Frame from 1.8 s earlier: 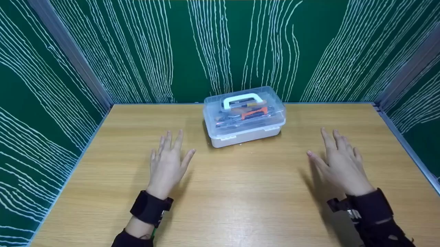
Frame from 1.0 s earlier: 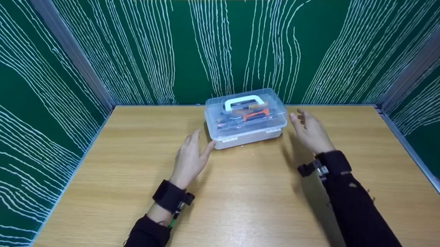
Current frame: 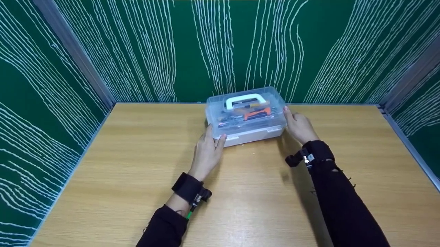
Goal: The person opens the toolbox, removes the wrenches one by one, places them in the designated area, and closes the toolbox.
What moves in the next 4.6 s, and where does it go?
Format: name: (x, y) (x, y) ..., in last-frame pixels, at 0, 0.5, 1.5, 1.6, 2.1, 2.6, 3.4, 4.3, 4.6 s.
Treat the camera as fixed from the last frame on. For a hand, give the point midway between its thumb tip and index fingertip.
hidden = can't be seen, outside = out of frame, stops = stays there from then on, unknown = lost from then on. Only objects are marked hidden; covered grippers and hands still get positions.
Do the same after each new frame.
translucent plastic toolbox with white handle: (246, 117) (246, 119) (246, 133) (246, 134) (246, 141) (245, 143) (245, 146) (245, 160) (243, 164)
adjustable wrench with orange and black handle: (247, 116) (247, 118) (244, 132) (243, 134) (241, 140) (240, 141) (237, 144) (234, 154) (233, 156)
left hand: (227, 128) (225, 128) (218, 128) (218, 127) (215, 126) (214, 126) (216, 131) (223, 133) (228, 133)
right hand: (295, 109) (295, 113) (288, 147) (287, 153) (283, 171) (294, 156) (299, 141) (288, 183) (283, 191)

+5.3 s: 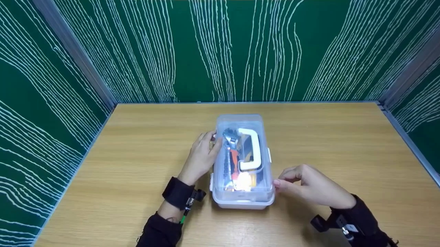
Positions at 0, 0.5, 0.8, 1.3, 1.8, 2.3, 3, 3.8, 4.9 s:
left hand: (228, 133) (228, 134) (228, 135) (230, 135) (231, 134) (257, 166) (264, 186) stops
right hand: (282, 185) (280, 177) (280, 176) (283, 177) (287, 164) (279, 151) (277, 152) (279, 152) (285, 153)

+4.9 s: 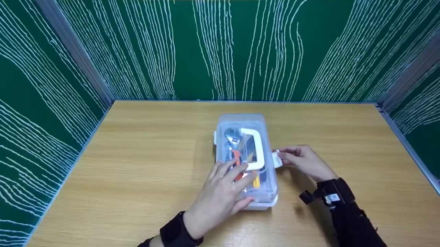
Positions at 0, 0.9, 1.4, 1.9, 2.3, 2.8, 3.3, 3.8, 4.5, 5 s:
translucent plastic toolbox with white handle: (245, 162) (245, 162) (245, 162) (244, 162) (245, 162) (246, 162) (250, 161) (255, 159) stops
adjustable wrench with orange and black handle: (236, 154) (236, 154) (236, 154) (236, 154) (236, 154) (236, 154) (239, 153) (245, 152) stops
left hand: (264, 185) (265, 184) (266, 184) (238, 151) (233, 152) (234, 152) (238, 151) (241, 151) (243, 152) (263, 166)
right hand: (285, 152) (281, 160) (278, 159) (280, 149) (280, 156) (279, 156) (282, 152) (287, 149) (290, 148) (288, 145)

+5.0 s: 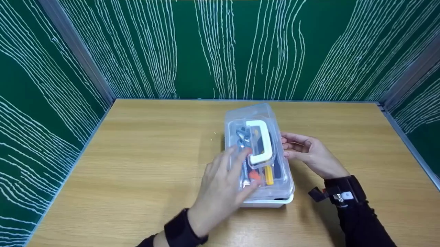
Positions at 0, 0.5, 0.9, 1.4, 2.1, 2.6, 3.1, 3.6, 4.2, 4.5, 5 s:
translucent plastic toolbox with white handle: (258, 156) (257, 155) (257, 155) (256, 154) (254, 154) (251, 153) (249, 153) (245, 154) (237, 154) (234, 154) (231, 157)
adjustable wrench with orange and black handle: (248, 152) (248, 152) (248, 152) (248, 152) (248, 151) (247, 151) (241, 147) (234, 144) (225, 142) (219, 141) (205, 142)
left hand: (265, 165) (296, 184) (294, 178) (292, 178) (280, 176) (271, 172) (252, 173) (231, 171) (212, 167) (201, 169) (188, 176)

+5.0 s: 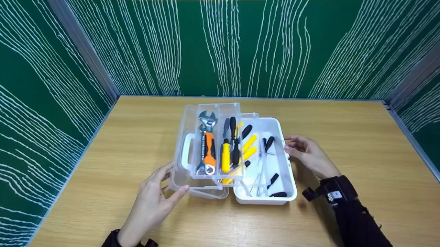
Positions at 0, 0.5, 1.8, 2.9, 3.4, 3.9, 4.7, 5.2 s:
translucent plastic toolbox with white handle: (235, 154) (234, 152) (240, 144) stops
adjustable wrench with orange and black handle: (209, 139) (201, 136) (201, 131) stops
left hand: (192, 172) (191, 173) (199, 170) (188, 153) (193, 138) (205, 127) (212, 121) (215, 116)
right hand: (292, 141) (293, 138) (296, 130) (299, 124) (297, 123) (289, 127) (276, 136) (269, 140)

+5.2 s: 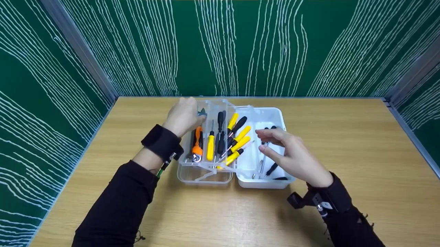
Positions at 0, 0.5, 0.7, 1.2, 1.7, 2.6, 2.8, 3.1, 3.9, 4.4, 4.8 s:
adjustable wrench with orange and black handle: (198, 132) (198, 132) (198, 132) (198, 132) (198, 133) (197, 132) (197, 133) (197, 132) (192, 131) stops
right hand: (266, 140) (260, 145) (259, 146) (257, 151) (255, 152) (256, 152) (256, 152) (258, 152) (260, 149) (263, 147) (263, 146)

